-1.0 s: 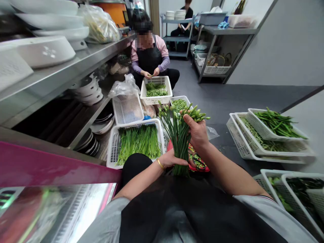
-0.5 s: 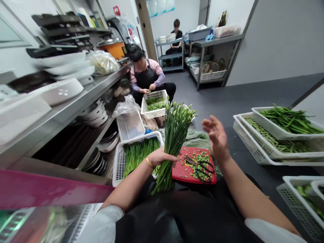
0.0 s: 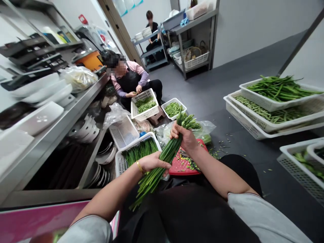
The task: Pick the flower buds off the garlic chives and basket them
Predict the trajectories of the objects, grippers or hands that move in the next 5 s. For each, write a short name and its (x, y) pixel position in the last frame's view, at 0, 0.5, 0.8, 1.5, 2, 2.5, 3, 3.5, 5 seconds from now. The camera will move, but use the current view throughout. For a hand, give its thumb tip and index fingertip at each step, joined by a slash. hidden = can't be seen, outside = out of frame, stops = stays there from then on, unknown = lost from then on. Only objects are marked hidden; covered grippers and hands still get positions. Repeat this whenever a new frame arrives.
bunch of garlic chives: (165, 157) (164, 162) (141, 139) (125, 151) (157, 161) (164, 167) (164, 168) (161, 170) (156, 169)
black scissors: (189, 161) (189, 161) (189, 161) (194, 159) (202, 171) (203, 166) (204, 167) (211, 166) (178, 168)
left hand: (171, 170)/(166, 171) (177, 162)/(176, 165) (148, 143)/(147, 142) (138, 147)/(135, 150) (171, 155)/(163, 161) (182, 162)/(174, 165) (183, 166)/(174, 170) (182, 167)/(170, 172) (171, 158)/(163, 167)
right hand: (175, 126)/(176, 129) (157, 138)/(163, 145) (180, 145)/(179, 137) (204, 165)/(205, 165) (197, 175)/(197, 174) (196, 165)/(199, 166) (197, 169)/(198, 166) (205, 171)/(208, 176) (177, 134)/(181, 141)

